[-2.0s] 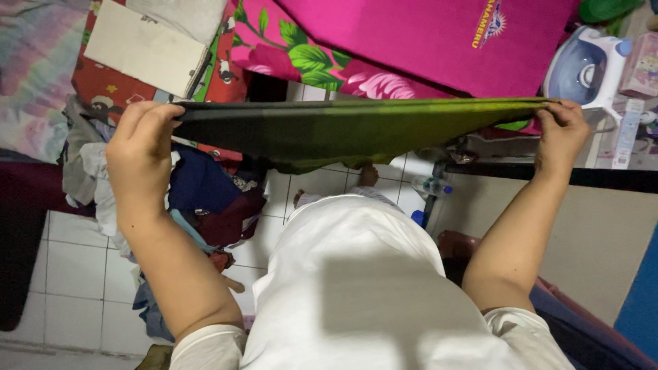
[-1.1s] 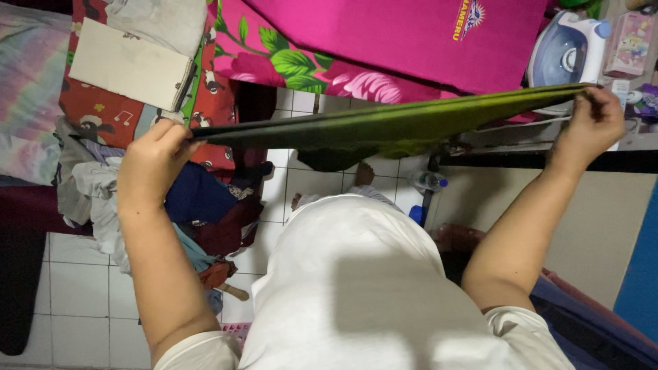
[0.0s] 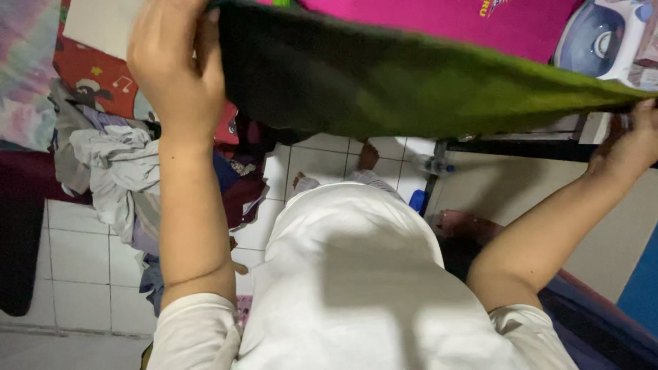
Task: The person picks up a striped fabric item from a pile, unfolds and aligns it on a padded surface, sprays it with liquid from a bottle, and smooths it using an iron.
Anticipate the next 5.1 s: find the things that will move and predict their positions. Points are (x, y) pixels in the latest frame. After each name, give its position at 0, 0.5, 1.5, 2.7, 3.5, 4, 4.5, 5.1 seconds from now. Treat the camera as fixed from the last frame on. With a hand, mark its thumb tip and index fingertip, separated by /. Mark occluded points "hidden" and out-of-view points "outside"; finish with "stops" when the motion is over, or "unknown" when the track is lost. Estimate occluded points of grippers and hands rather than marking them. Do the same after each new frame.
green and black striped fabric: (396, 80) (386, 188) outside outside outside outside outside outside
left hand: (206, 19)/(200, 8) (337, 165)/(341, 141) outside outside outside outside outside outside
right hand: (644, 107)/(644, 93) (397, 158)/(404, 102) outside outside outside outside outside outside

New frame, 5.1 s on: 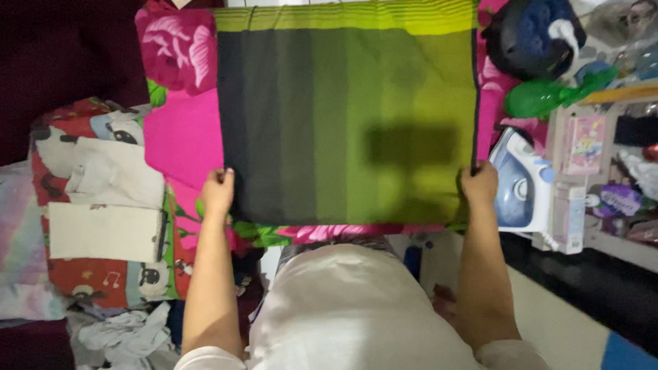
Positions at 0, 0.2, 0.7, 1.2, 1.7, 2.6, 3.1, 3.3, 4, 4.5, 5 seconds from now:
green and black striped fabric: (347, 118) (338, 120) (348, 133) (355, 130) (344, 115) (333, 137) stops
green spray bottle: (543, 98) (543, 98) (543, 98) (543, 98) (543, 98) (543, 98) (543, 98) (530, 123) (396, 162) (376, 239) (525, 129)
left hand: (230, 171)/(224, 172) (214, 122)/(211, 127) (199, 35)/(197, 41) (199, 9)/(198, 18) outside (380, 174)/(387, 149) (443, 231)/(460, 215) (442, 244)/(462, 232) (239, 227)/(219, 227) (233, 235)/(231, 237) (258, 234)/(244, 230)
right hand: (465, 165)/(476, 164) (459, 101)/(473, 91) (451, 11)/(469, 14) outside/(464, 5) outside (440, 181)/(453, 164) (535, 133)/(584, 135) (540, 111)/(594, 109) (400, 127)/(398, 130) (347, 223)/(348, 214) (544, 132)/(608, 126)

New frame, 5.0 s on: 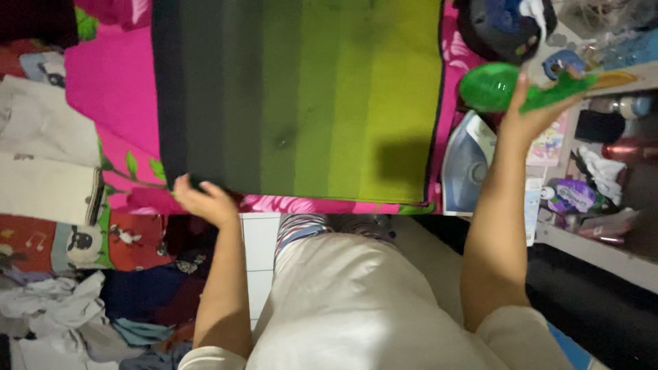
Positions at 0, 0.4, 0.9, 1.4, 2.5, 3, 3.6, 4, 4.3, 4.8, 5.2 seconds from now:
blue and white iron: (471, 166) (471, 166) (442, 148) (441, 84) (320, 133) (331, 51) (278, 81) (235, 90) (238, 97) (238, 90) (243, 149)
left hand: (203, 184)/(186, 178) (352, 172)/(356, 145) (326, 156)/(312, 131) (317, 159)/(300, 134) (247, 163)/(221, 146) (236, 164)/(218, 140) (206, 161)/(183, 144) (205, 158)/(190, 153) (214, 165)/(206, 164) (221, 179)/(216, 175) (217, 198)/(218, 193)
right hand: (522, 87)/(588, 81) (529, 119)/(555, 118) (453, 162)/(473, 146) (455, 90)/(471, 65) (328, 142)/(320, 125) (329, 48)/(336, 29) (280, 83)/(284, 67) (233, 94)/(228, 73) (237, 101)/(223, 82) (240, 96)/(232, 72) (242, 159)/(228, 142)

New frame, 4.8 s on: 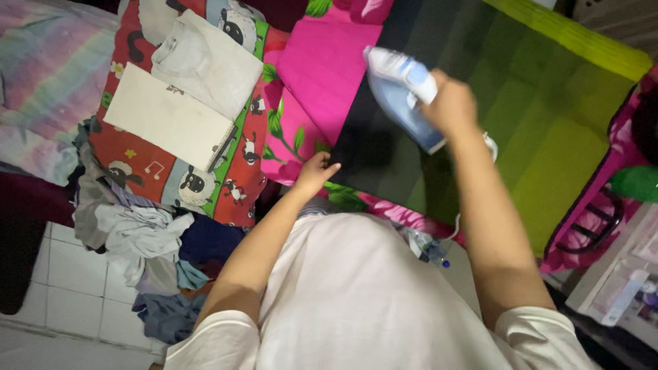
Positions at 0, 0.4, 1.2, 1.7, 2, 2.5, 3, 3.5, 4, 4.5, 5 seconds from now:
green and black striped fabric: (488, 113) (488, 113) (488, 113) (488, 113) (488, 113) (488, 113) (488, 113) (488, 113) (488, 113) (488, 113) (451, 159)
blue and white iron: (405, 95) (385, 153) (430, 157) (420, 196) (444, 198) (488, 212) (535, 255) (486, 234) (450, 227) (416, 209) (442, 218)
left hand: (338, 166)/(332, 159) (324, 180)/(323, 176) (307, 173)/(307, 175) (302, 169)/(304, 170) (311, 176)/(297, 166) (346, 178)/(347, 179) (352, 178)/(351, 174) (348, 179)/(349, 176) (298, 153)/(306, 145) (310, 166)/(307, 160) (314, 131)/(316, 131)
right hand: (420, 106)/(426, 81) (396, 164)/(394, 144) (443, 165)/(452, 149) (428, 216)/(434, 196) (459, 215)/(465, 198) (498, 230)/(511, 217) (538, 268)/(554, 265) (495, 248)/(504, 238) (458, 247)/(458, 236) (415, 223)/(421, 214) (449, 245)/(453, 226)

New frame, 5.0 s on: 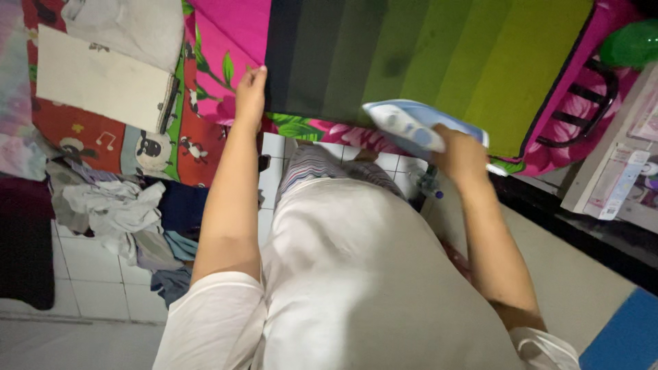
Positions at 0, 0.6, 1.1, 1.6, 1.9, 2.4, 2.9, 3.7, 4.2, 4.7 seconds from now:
green and black striped fabric: (416, 57) (420, 30) (422, 28) (423, 32) (423, 32) (397, 28) (420, 36) (425, 33) (422, 27) (422, 27)
blue and white iron: (419, 127) (449, 134) (377, 106) (327, 73) (319, 92) (447, 77) (336, 72) (331, 95) outside (358, 37)
left hand: (263, 69)/(267, 70) outside (292, 41)/(283, 29) (246, 54)/(242, 51) (239, 46)/(237, 44) (272, 101)/(267, 95) (271, 113)/(272, 112) (281, 117)/(280, 116) (289, 127)/(284, 127) (284, 125)/(282, 123)
right hand: (432, 156)/(433, 133) (460, 156)/(473, 142) (389, 119)/(397, 105) (333, 85)/(337, 74) (326, 108)/(323, 91) (454, 88)/(462, 73) (345, 87)/(347, 66) (333, 113)/(337, 94) outside (368, 41)/(373, 20)

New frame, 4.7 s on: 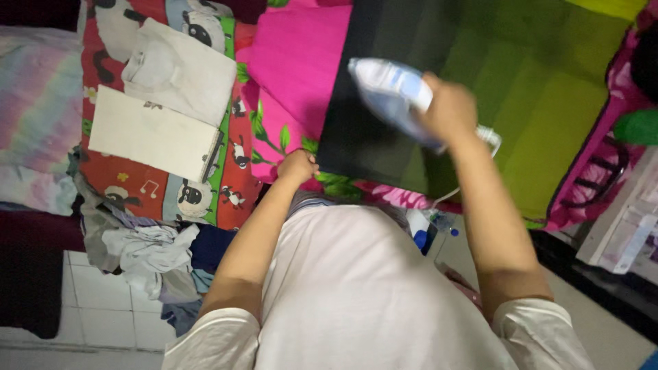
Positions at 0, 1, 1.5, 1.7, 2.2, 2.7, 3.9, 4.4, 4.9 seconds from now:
green and black striped fabric: (468, 98) (468, 98) (468, 98) (468, 98) (468, 98) (468, 98) (474, 53) (539, 23) outside
blue and white iron: (398, 97) (478, 111) (532, 125) (599, 113) (508, 198) (597, 199) (636, 184) stops
left hand: (316, 167)/(314, 165) (306, 154)/(287, 142) (416, 164)/(427, 139) (429, 169)/(437, 144) (431, 156)/(438, 132) (477, 196)/(496, 175) (328, 40)/(300, 23) outside outside
right hand: (414, 107)/(419, 89) (493, 124)/(509, 100) (551, 132)/(567, 117) (608, 115)/(630, 100) (513, 213)/(520, 197) (604, 206)/(624, 206) (552, 110)/(577, 112) (653, 48)/(649, 40) outside

